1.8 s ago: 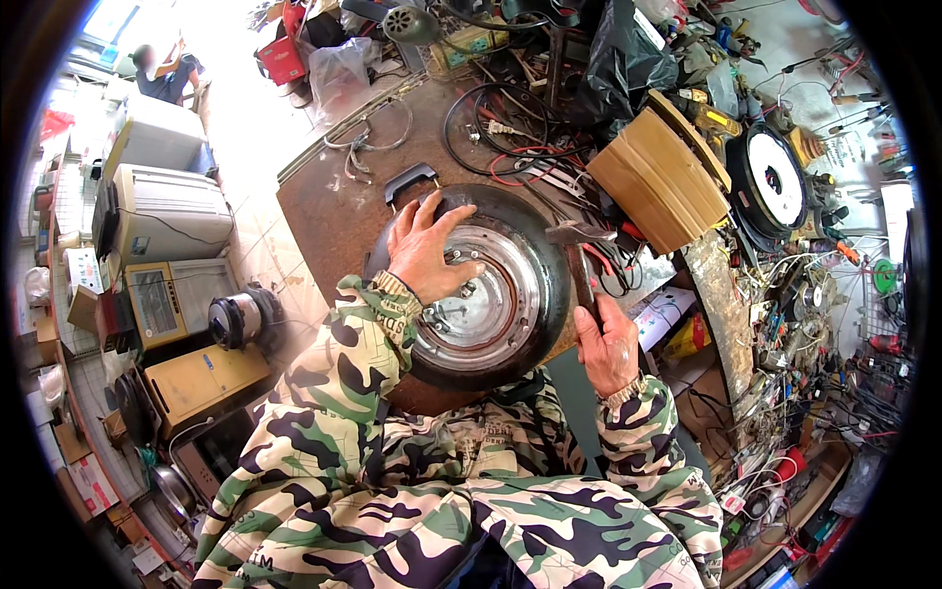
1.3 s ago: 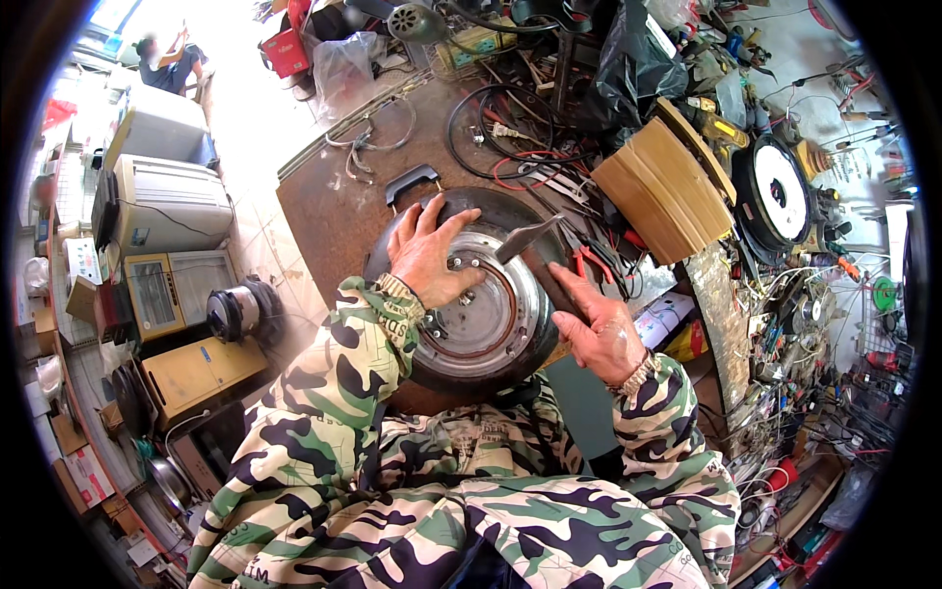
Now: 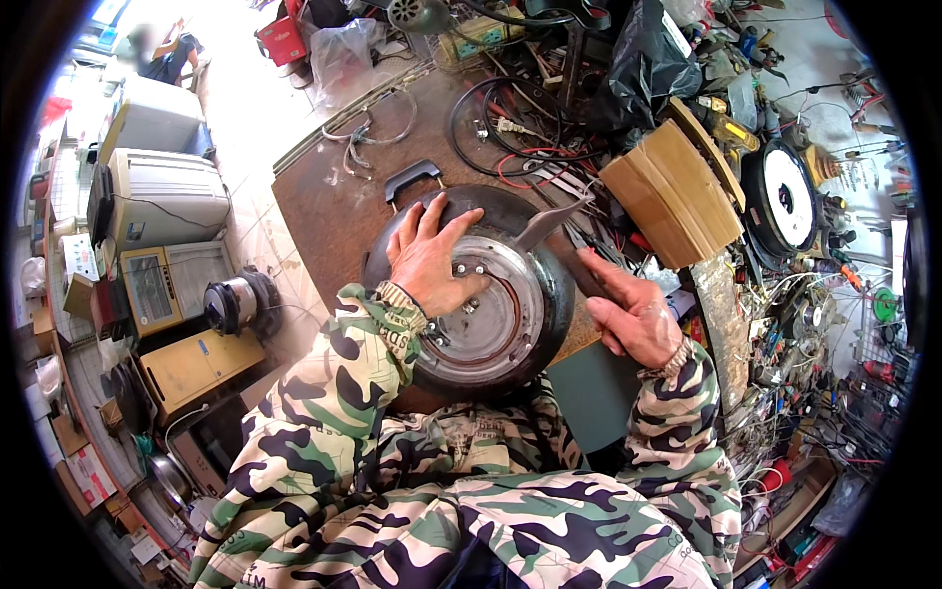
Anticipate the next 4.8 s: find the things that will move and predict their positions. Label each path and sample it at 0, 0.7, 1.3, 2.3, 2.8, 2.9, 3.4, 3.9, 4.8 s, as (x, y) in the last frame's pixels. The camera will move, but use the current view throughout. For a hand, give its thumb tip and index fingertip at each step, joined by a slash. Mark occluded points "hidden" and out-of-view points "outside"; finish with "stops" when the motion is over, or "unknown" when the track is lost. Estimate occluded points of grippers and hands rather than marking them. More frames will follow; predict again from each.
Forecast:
hammer with dark wooden handle: (574, 262) (570, 292) (557, 285) (557, 316) (537, 310) (548, 297) (567, 325) (542, 338) (534, 312)
right hand: (583, 311)/(570, 264) (570, 343)/(567, 298) (562, 337)/(560, 288) (560, 362)/(569, 318) (553, 348)/(557, 302) (548, 346)/(550, 299) (555, 372)/(568, 330) (545, 379)/(556, 338) (546, 356)/(545, 314)

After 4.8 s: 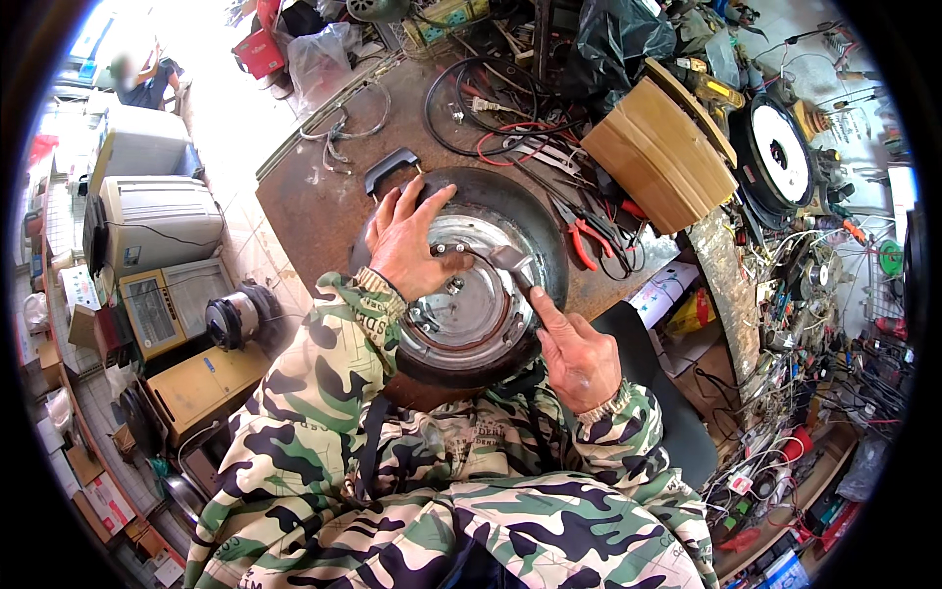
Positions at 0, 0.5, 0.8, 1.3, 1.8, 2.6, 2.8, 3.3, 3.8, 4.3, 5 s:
hammer with dark wooden handle: (528, 290) (516, 283) (515, 279) (536, 269) (528, 299) (517, 297) (516, 291) (513, 290) (510, 295) stops
left hand: (460, 267)/(447, 188) (465, 267)/(449, 190) (466, 270)/(452, 192) (466, 268)/(453, 191) (465, 271)/(456, 193) (468, 275)/(458, 200) (463, 274)/(470, 207) (460, 275)/(473, 244) stops
right hand: (547, 336)/(541, 291) (549, 328)/(526, 287) (548, 324)/(524, 278) (552, 314)/(534, 270) (571, 332)/(528, 306) (563, 330)/(517, 300) (566, 327)/(516, 293) (566, 326)/(512, 294) (558, 332)/(513, 298) (556, 341)/(511, 303) (555, 343)/(513, 303)

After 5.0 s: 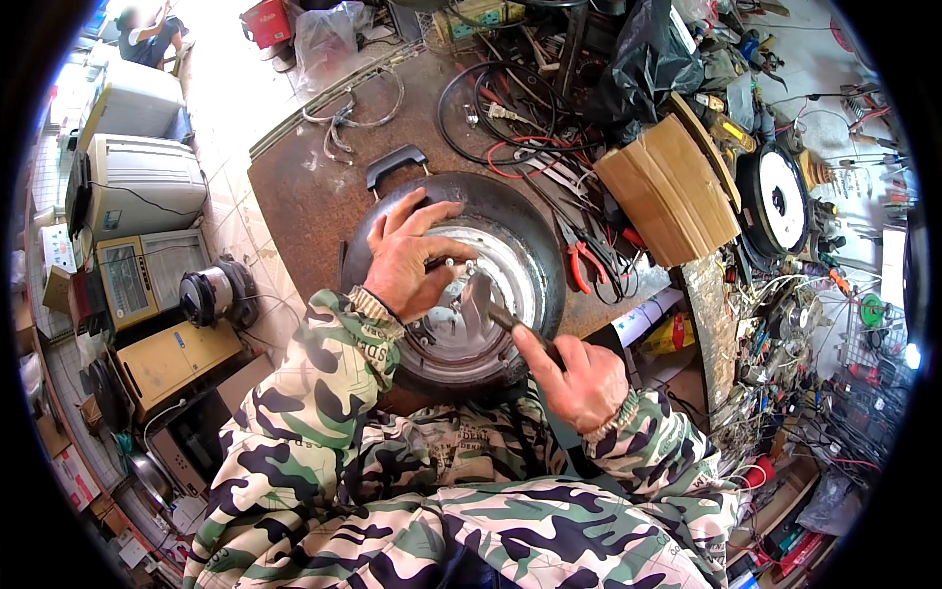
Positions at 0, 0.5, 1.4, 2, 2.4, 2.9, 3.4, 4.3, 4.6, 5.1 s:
hammer with dark wooden handle: (508, 321) (516, 321) (547, 418) (589, 311) (552, 262) (553, 207) (529, 193) (472, 228) (471, 219) (470, 247)
left hand: (455, 279)/(468, 258) (454, 277)/(470, 260) (440, 284)/(448, 263) (438, 294)/(445, 273) (411, 298)/(383, 269) (437, 286)/(402, 247) (454, 287)/(430, 280) (453, 277)/(444, 274) stops
right hand: (549, 365)/(515, 326) (569, 369)/(527, 327) (525, 453)/(555, 423) (587, 359)/(603, 310) (568, 318)/(571, 259) (562, 272)/(566, 229) (549, 236)/(544, 205) (530, 249)/(480, 211) (531, 245)/(476, 206) (536, 260)/(479, 242)

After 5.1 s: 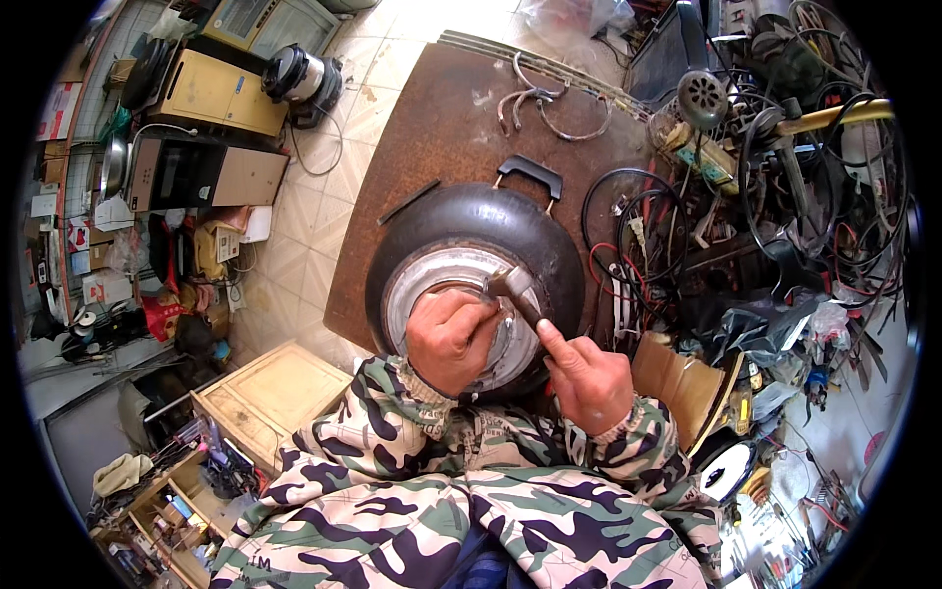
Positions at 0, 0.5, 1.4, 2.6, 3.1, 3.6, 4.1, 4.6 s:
hammer with dark wooden handle: (530, 312) (532, 278) (510, 277) (499, 256) (494, 278) (606, 303) (494, 372) (485, 363)
left hand: (493, 313)/(491, 307) (498, 314)/(493, 307) (493, 314)/(490, 308) (495, 320)/(490, 309) (496, 321)/(492, 313) (463, 313)/(462, 299) (453, 282)/(461, 249) (452, 285)/(463, 253)
right hand: (556, 364)/(540, 323) (566, 327)/(551, 270) (558, 331)/(527, 279) (549, 311)/(515, 255) (556, 319)/(508, 272) (599, 335)/(622, 296) (547, 392)/(510, 370) (542, 390)/(499, 364)

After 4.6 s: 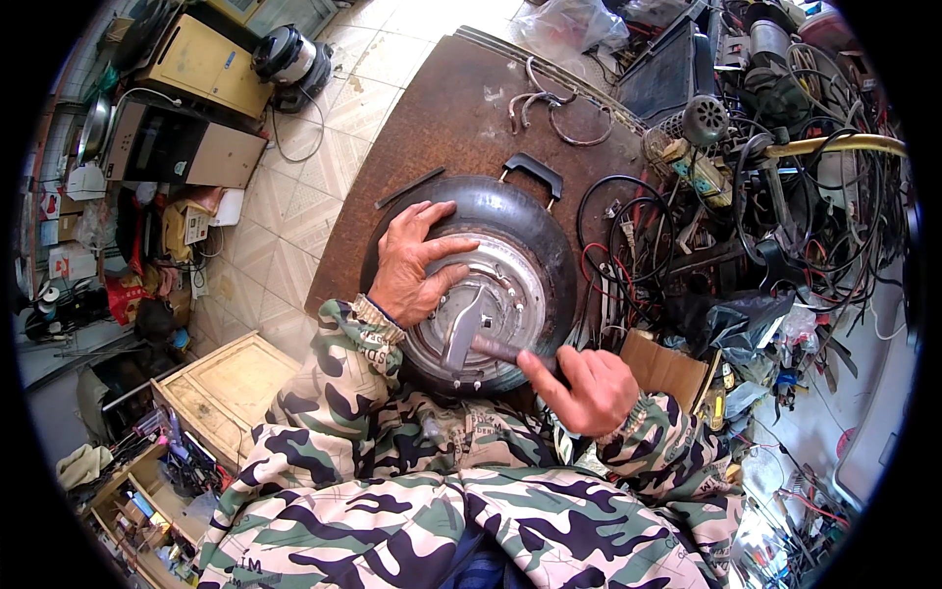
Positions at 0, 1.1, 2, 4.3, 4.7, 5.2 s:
hammer with dark wooden handle: (500, 350) (502, 344) (502, 336) (513, 333) (553, 299) (498, 344)
right hand: (552, 377)/(519, 350) (550, 374)/(520, 344) (550, 364)/(518, 337) (559, 372)/(534, 329) (561, 340)/(564, 297) (556, 360)/(522, 332)

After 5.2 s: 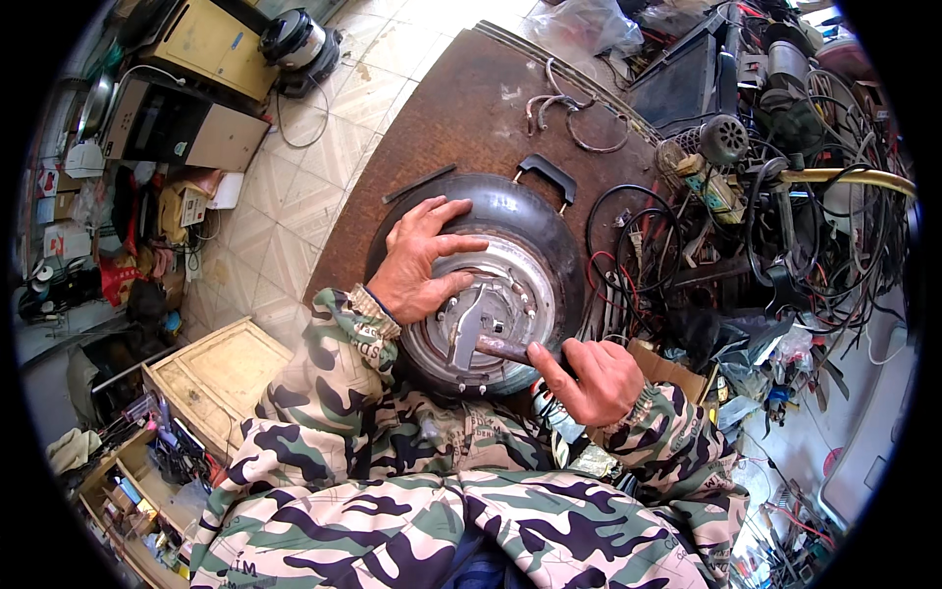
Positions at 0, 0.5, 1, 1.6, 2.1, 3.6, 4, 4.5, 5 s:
hammer with dark wooden handle: (505, 349) (503, 355) (551, 333) (564, 401) (497, 419) (495, 379) (494, 365) (488, 381) (488, 388)
left hand: (464, 284)/(481, 246) (463, 284)/(481, 245) (466, 284)/(482, 248) (463, 188)/(466, 174) (445, 162)/(440, 149) (502, 293)/(520, 282) stops
right hand: (561, 367)/(530, 339) (558, 372)/(526, 343) (568, 360)/(577, 316) (530, 404)/(533, 406) (466, 404)/(483, 407) (495, 395)/(524, 387) (494, 392)/(522, 382) (488, 403)/(515, 395) (486, 405)/(516, 397)

